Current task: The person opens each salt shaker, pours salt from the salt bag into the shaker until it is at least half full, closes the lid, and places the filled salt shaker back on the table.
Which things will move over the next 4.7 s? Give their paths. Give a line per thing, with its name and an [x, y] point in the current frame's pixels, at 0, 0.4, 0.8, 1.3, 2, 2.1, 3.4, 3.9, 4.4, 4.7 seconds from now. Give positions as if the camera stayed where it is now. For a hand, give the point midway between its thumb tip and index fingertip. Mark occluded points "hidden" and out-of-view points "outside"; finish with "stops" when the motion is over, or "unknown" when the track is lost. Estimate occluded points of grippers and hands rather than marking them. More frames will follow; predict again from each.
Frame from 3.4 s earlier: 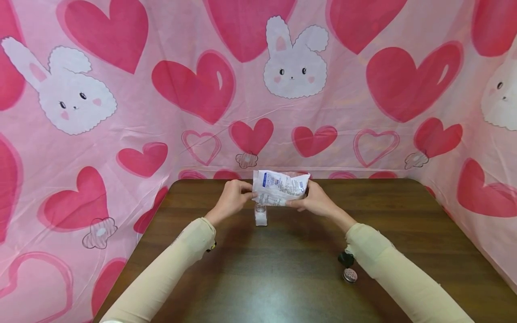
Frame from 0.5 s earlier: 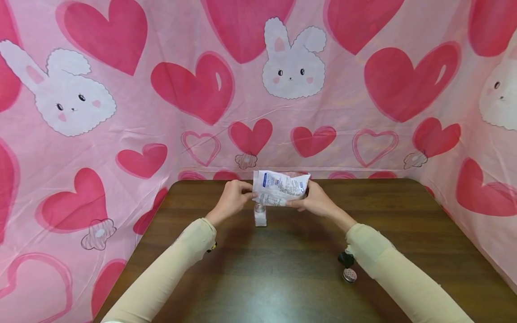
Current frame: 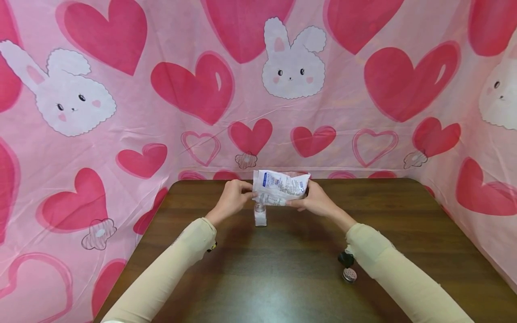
white salt bag with blue print: [280, 188] [281, 188] [281, 188] [281, 189] [282, 191] [282, 191] [286, 193] [288, 193] [291, 195] [295, 196]
left hand: [257, 195] [257, 195] [257, 195] [257, 195] [258, 196] [258, 196] [266, 189] [270, 185] [276, 183] [282, 182]
right hand: [290, 196] [290, 196] [289, 197] [289, 198] [289, 200] [289, 201] [291, 201] [292, 204] [294, 204] [298, 204]

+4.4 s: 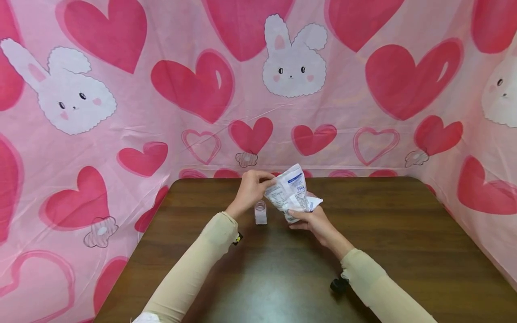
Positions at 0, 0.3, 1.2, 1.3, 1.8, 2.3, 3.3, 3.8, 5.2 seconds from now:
white salt bag with blue print: [292, 194] [295, 195] [307, 195] [309, 196] [310, 198] [314, 205] [323, 212] [330, 218] [334, 218]
left hand: [276, 181] [282, 180] [297, 179] [299, 179] [304, 179] [309, 184] [323, 191] [333, 194] [325, 224]
right hand: [294, 203] [298, 203] [310, 205] [313, 205] [319, 208] [320, 215] [328, 222] [332, 225] [332, 229]

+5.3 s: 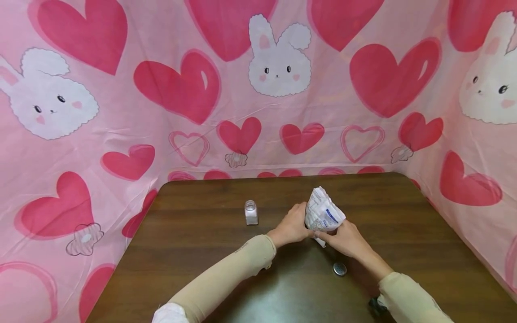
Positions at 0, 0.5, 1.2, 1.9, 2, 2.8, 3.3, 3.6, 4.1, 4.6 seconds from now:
white salt bag with blue print: [322, 215] [323, 216] [325, 216] [333, 214] [334, 214] [342, 209] [346, 208] stops
left hand: [315, 223] [314, 226] [315, 226] [323, 222] [324, 223] [331, 218] [335, 216] stops
right hand: [322, 229] [326, 229] [329, 228] [336, 226] [338, 226] [346, 221] [350, 220] [350, 222] [361, 215] [366, 214]

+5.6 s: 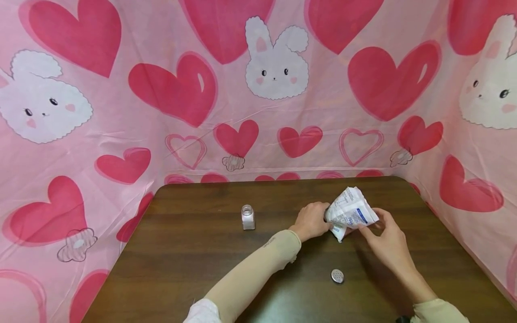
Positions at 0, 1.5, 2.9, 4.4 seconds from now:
left hand: [333, 219] [335, 218] [293, 233] [251, 232]
right hand: [369, 219] [372, 216] [352, 235] [335, 263]

